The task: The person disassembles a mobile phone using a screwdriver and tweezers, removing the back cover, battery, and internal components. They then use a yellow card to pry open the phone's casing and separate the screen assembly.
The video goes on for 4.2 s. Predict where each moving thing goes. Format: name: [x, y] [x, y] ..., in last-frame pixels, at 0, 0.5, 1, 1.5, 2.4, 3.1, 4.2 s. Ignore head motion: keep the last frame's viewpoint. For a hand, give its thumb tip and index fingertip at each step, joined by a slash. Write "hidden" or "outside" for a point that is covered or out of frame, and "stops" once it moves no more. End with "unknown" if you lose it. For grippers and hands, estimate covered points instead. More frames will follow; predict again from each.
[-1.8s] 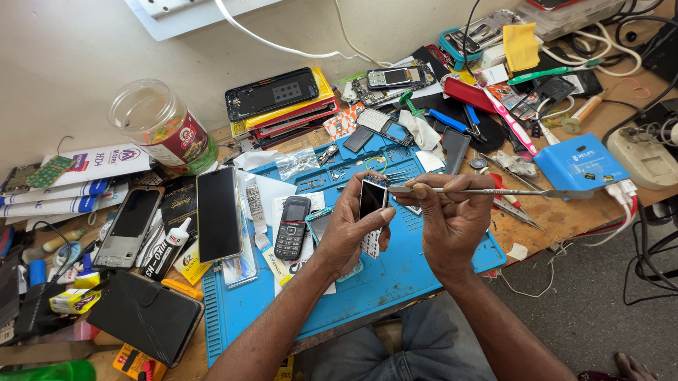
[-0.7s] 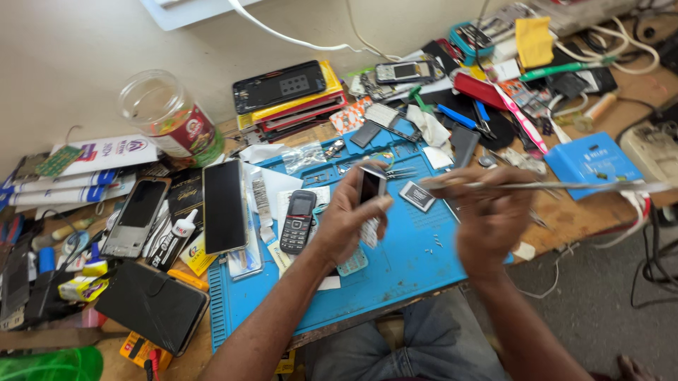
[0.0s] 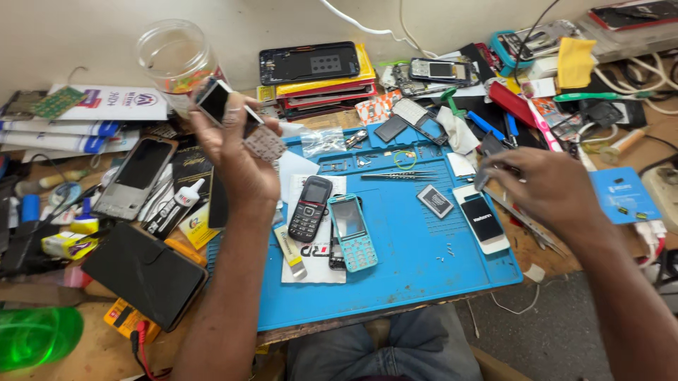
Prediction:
phone circuit board with screen and keypad: [237, 119] [261, 124] [278, 122] [319, 176] [324, 257] [290, 329] hidden
crumpled white cloth: [458, 129] [452, 123] [436, 130] stops
left hand: [237, 102]/[208, 86] [262, 103]/[232, 83] [286, 106]/[255, 81] [347, 202]/[294, 143] [346, 253]/[310, 210] [303, 330]/[309, 332] [381, 278]/[368, 240]
right hand: [491, 173]/[488, 164] [457, 122]/[451, 113] [544, 35]/[531, 14] [465, 378]/[453, 361] [410, 242]/[410, 234] [389, 252]/[390, 242] [410, 238]/[411, 233]

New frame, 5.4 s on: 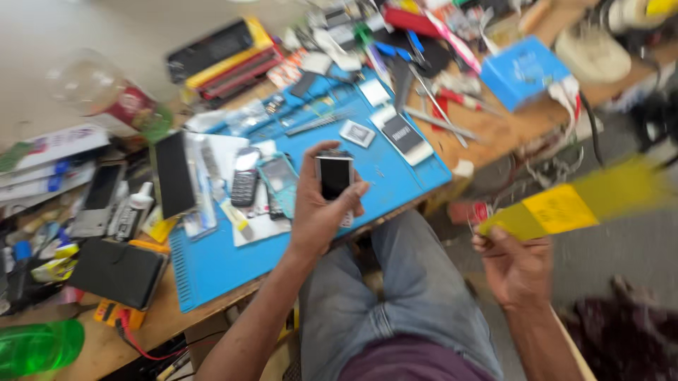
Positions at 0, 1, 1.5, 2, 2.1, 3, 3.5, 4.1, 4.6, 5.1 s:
phone circuit board with screen and keypad: [336, 185] [346, 206] [348, 210] [352, 214] [354, 213] [360, 216] [361, 215] [363, 215] [365, 217] [375, 236]
yellow and black anti-static card: [572, 203] [429, 145] [442, 163] [437, 197] [431, 176] [413, 161] [415, 163] [427, 187] [436, 163] [452, 192]
left hand: [364, 187]/[337, 145] [369, 209]/[349, 185] [371, 215]/[351, 188] [374, 219]/[356, 193] [375, 216]/[356, 191] [378, 219]/[360, 190] [376, 218]/[358, 194] [372, 222]/[359, 208] [377, 234]/[363, 205] [373, 247]/[371, 234]
right hand: [491, 228]/[494, 215] [374, 196]/[380, 183] [376, 200]/[382, 187] [380, 208]/[387, 197] [379, 204]/[385, 194] [370, 204]/[376, 184] [371, 205]/[377, 184] [372, 210]/[379, 196] [390, 206]/[395, 193] [407, 226]/[411, 212]

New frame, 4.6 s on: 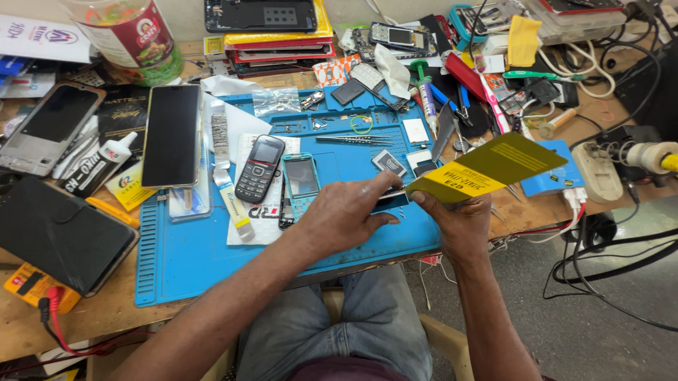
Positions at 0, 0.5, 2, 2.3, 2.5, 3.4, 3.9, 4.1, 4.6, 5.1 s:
phone circuit board with screen and keypad: [390, 199] [389, 221] [374, 232] [374, 231] [375, 231] [371, 229] [369, 228] [368, 226] [379, 228] [380, 205]
yellow and black anti-static card: [485, 169] [481, 203] [422, 248] [421, 251] [428, 262] [393, 241] [399, 232] [397, 228] [518, 209] [491, 199]
left hand: [397, 221]/[392, 185] [384, 232]/[384, 217] [379, 242]/[382, 226] [379, 242]/[383, 226] [379, 242]/[382, 225] [374, 239]/[380, 226] [379, 241]/[372, 231] [378, 239]/[372, 227] [379, 240]/[378, 223] [381, 209]/[386, 197]
right hand: [414, 195]/[424, 183] [418, 221]/[428, 208] [405, 237]/[403, 222] [399, 240]/[402, 225] [398, 238]/[402, 223] [383, 237]/[386, 222] [377, 232]/[381, 222] [375, 232]/[381, 223] [426, 215]/[442, 205] [424, 210]/[428, 208]

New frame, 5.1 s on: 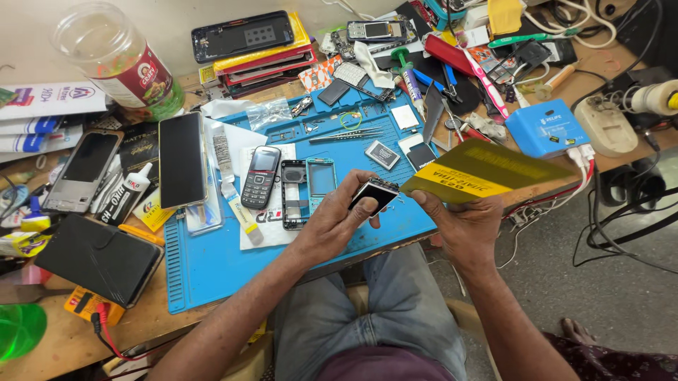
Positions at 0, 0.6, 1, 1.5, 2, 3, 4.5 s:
phone circuit board with screen and keypad: [374, 197] [375, 202] [368, 203] [359, 210] [362, 211] stops
yellow and black anti-static card: [482, 173] [456, 185] [457, 152] [425, 150] [425, 153] [445, 159] [437, 179]
left hand: [374, 200]/[380, 188] [361, 201]/[385, 193] [356, 186]/[379, 186] [354, 183]/[364, 185] [357, 186]/[367, 188] [360, 188]/[369, 189] [341, 184]/[380, 185]
right hand: [418, 195]/[422, 192] [407, 197]/[410, 185] [401, 196]/[403, 184] [381, 197]/[385, 183] [383, 202]/[388, 184] [385, 208]/[389, 196] [392, 213]/[395, 199]

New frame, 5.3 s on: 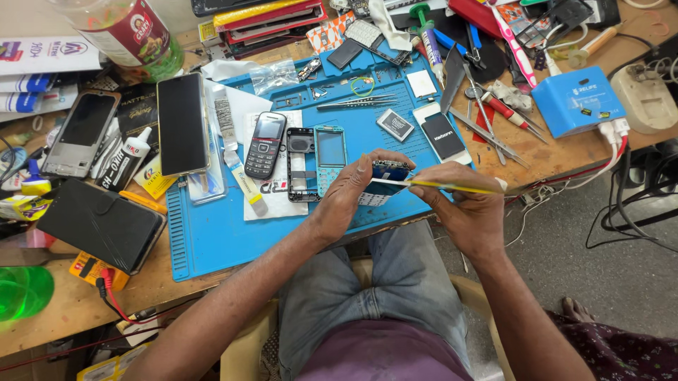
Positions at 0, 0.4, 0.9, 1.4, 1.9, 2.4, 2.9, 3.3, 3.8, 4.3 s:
phone circuit board with screen and keypad: [382, 184] [384, 184] [382, 181] [380, 182] [390, 197] [390, 196] [392, 195] [384, 174] [376, 172] [380, 169]
yellow and black anti-static card: [453, 186] [463, 164] [457, 174] [461, 172] [478, 282] [507, 249] [481, 236] [437, 183] [430, 179] [459, 239]
left hand: [364, 158]/[405, 168] [366, 159]/[405, 165] [363, 158]/[405, 167] [361, 159]/[406, 168] [367, 193]/[408, 182] [369, 196]/[408, 179] [367, 193]/[412, 184] [358, 159]/[401, 161] [355, 154]/[396, 151] [355, 161]/[395, 151]
right hand: [416, 190]/[418, 178] [405, 199]/[413, 177] [405, 195]/[412, 173] [408, 196]/[414, 176] [423, 249]/[420, 218] [437, 225]/[437, 196] [435, 219]/[428, 187] [408, 184]/[409, 173] [402, 203]/[403, 170] [408, 228]/[397, 193]

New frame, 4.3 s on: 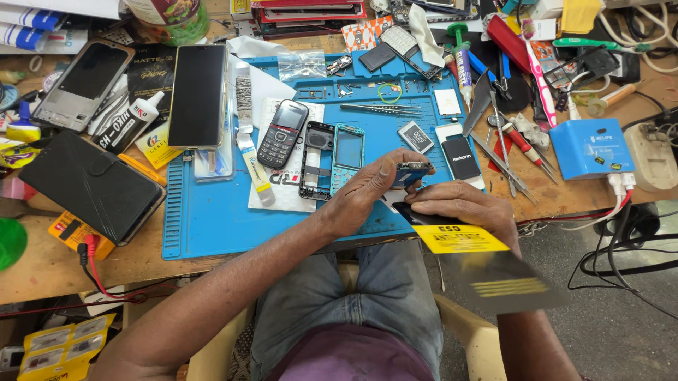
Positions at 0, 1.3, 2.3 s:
phone circuit board with screen and keypad: [408, 178] [422, 162] [455, 112]
yellow and black anti-static card: [477, 259] [479, 143] [479, 143]
left hand: [389, 166]/[423, 163] [419, 190]/[412, 137] [423, 87]/[455, 69]
right hand: [429, 241]/[421, 204] [412, 172]/[422, 155] [447, 166]/[483, 139]

